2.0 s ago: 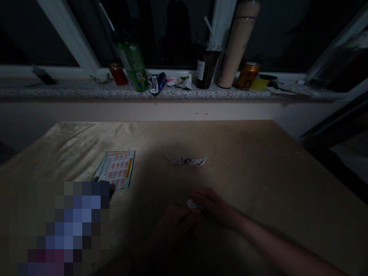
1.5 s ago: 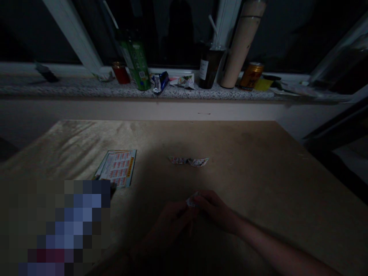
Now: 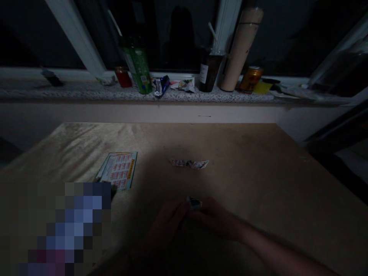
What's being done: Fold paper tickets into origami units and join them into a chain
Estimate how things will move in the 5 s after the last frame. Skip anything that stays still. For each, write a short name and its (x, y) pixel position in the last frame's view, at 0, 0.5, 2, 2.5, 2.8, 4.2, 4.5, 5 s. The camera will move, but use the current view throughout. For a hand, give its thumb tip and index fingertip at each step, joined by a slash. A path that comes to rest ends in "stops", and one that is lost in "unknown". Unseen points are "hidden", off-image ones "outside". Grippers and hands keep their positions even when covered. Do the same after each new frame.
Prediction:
folded paper ticket boat: (194, 203) (191, 198) (191, 213) (195, 217) (196, 218) (193, 223) (192, 222) (186, 207)
left hand: (190, 202)/(189, 220) (187, 198)/(186, 216) (199, 221)/(192, 238) (192, 205)/(196, 222) (191, 208)/(195, 221) (186, 210)/(187, 204) (186, 210)/(186, 202) (180, 200)/(181, 197)
right hand: (189, 217)/(186, 233) (190, 207)/(184, 225) (192, 204)/(199, 219) (194, 203)/(196, 219) (194, 204)/(199, 219) (191, 208)/(193, 222) (192, 207)/(197, 223) (193, 206)/(191, 199)

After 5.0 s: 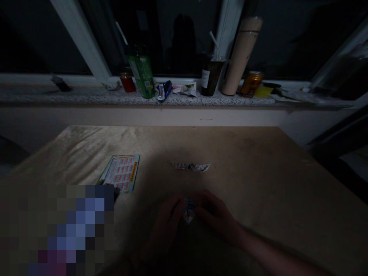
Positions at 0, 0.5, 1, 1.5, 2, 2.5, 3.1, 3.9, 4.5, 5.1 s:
folded paper ticket boat: (189, 210) (192, 213) (192, 210) (194, 208) (191, 209) (192, 209) (191, 209) (193, 201) (193, 201) (194, 205)
left hand: (183, 203)/(184, 200) (188, 202)/(190, 210) (185, 202)/(190, 195) (188, 204)/(194, 198) (185, 201)/(191, 199) (190, 203)/(192, 200) (184, 203)/(187, 198) (185, 200)/(186, 200) (189, 207)/(181, 208) (188, 211)/(180, 209)
right hand: (196, 210)/(194, 202) (191, 226)/(190, 203) (191, 225)/(190, 203) (192, 222)/(195, 202) (192, 221)/(192, 202) (193, 220)/(192, 203) (192, 219)/(196, 205) (197, 208)/(206, 201) (200, 207)/(208, 201) (195, 212)/(193, 205)

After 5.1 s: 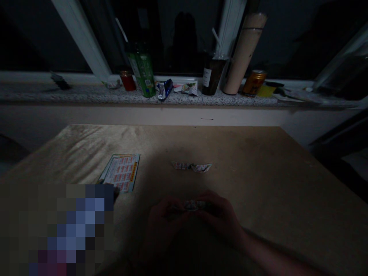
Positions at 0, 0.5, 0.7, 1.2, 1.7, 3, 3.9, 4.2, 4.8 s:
folded paper ticket boat: (194, 205) (192, 208) (192, 208) (192, 204) (193, 210) (197, 216) (195, 210) (194, 217) (195, 216)
left hand: (188, 212)/(181, 209) (193, 208)/(192, 225) (191, 206)/(191, 223) (187, 204)/(186, 225) (189, 209)/(188, 224) (201, 217)/(197, 237) (196, 209)/(192, 230) (199, 217)/(194, 237) (186, 209)/(192, 237)
right hand: (196, 213)/(194, 206) (197, 210)/(195, 212) (195, 208)/(197, 210) (199, 204)/(196, 218) (196, 210)/(198, 224) (202, 205)/(201, 223) (203, 202)/(200, 218) (198, 212)/(204, 227) (197, 210)/(205, 225)

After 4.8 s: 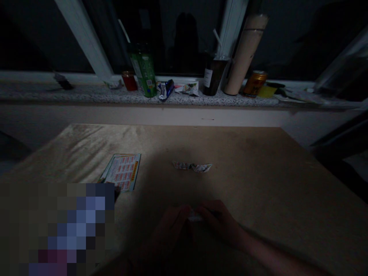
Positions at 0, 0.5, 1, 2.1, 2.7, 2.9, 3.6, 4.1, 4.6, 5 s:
folded paper ticket boat: (195, 215) (195, 205) (194, 204) (193, 209) (199, 207) (199, 207) (197, 202) stops
left hand: (187, 209)/(192, 237) (191, 203)/(192, 227) (190, 201)/(193, 225) (184, 200)/(190, 193) (190, 216)/(198, 212) (189, 215)/(199, 212) (192, 212)/(198, 209) (190, 207)/(195, 210) (195, 212)/(197, 209) (192, 209)/(195, 211)
right hand: (197, 210)/(205, 225) (197, 211)/(201, 228) (203, 199)/(202, 213) (201, 202)/(190, 195) (206, 192)/(202, 202) (205, 192)/(201, 202) (206, 193)/(199, 198) (204, 194)/(195, 198) stops

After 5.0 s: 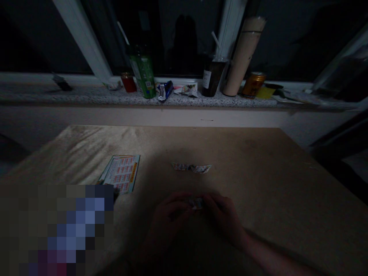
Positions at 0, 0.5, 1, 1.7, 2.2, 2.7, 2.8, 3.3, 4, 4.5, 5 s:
folded paper ticket boat: (195, 202) (193, 199) (191, 201) (186, 194) (195, 194) (215, 186) (219, 182) (223, 167) (221, 168) (220, 171) (220, 171)
left hand: (191, 211)/(194, 212) (178, 197)/(184, 193) (178, 193)/(184, 194) (173, 192)/(176, 190) (181, 200)/(186, 191) (202, 188)/(205, 188) (207, 184)/(210, 183) (213, 168)/(216, 168) (211, 169)/(217, 168) (194, 182)/(205, 175) (166, 211)/(180, 201)
right hand: (203, 196)/(194, 199) (206, 192)/(197, 195) (207, 191)/(198, 195) (204, 196)/(199, 195) (208, 193)/(206, 193) (233, 186)/(230, 186) (237, 182)/(235, 183) (238, 166)/(235, 168) (234, 166)/(232, 168) (253, 171)/(254, 163) (209, 197)/(205, 191)

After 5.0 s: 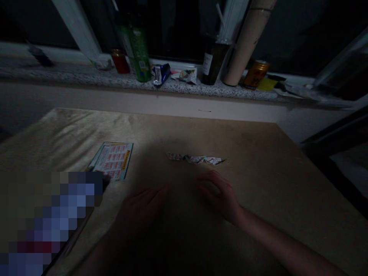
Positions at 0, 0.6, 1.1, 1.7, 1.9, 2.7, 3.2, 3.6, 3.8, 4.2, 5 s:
flat printed paper ticket: (114, 160) (114, 160) (114, 160) (114, 166) (116, 165) (120, 175) (146, 178) (158, 186) (168, 192) (182, 205) (191, 207)
left hand: (157, 199)/(172, 190) (140, 196)/(146, 184) (130, 199)/(134, 186) (141, 200)/(126, 176) (144, 199)/(129, 179) (146, 201)/(136, 175) (154, 208)/(154, 186) (165, 218)/(170, 196) (172, 227)/(179, 204) (180, 248)/(193, 211) (186, 236)/(200, 206)
right hand: (200, 187)/(197, 180) (151, 194)/(144, 191) (132, 187)/(128, 188) (124, 182)/(112, 167) (129, 184)/(114, 170) (136, 190)/(123, 185) (156, 201)/(144, 196) (169, 216)/(159, 213) (180, 226)/(169, 223) (198, 240)/(187, 235) (205, 242)/(193, 221)

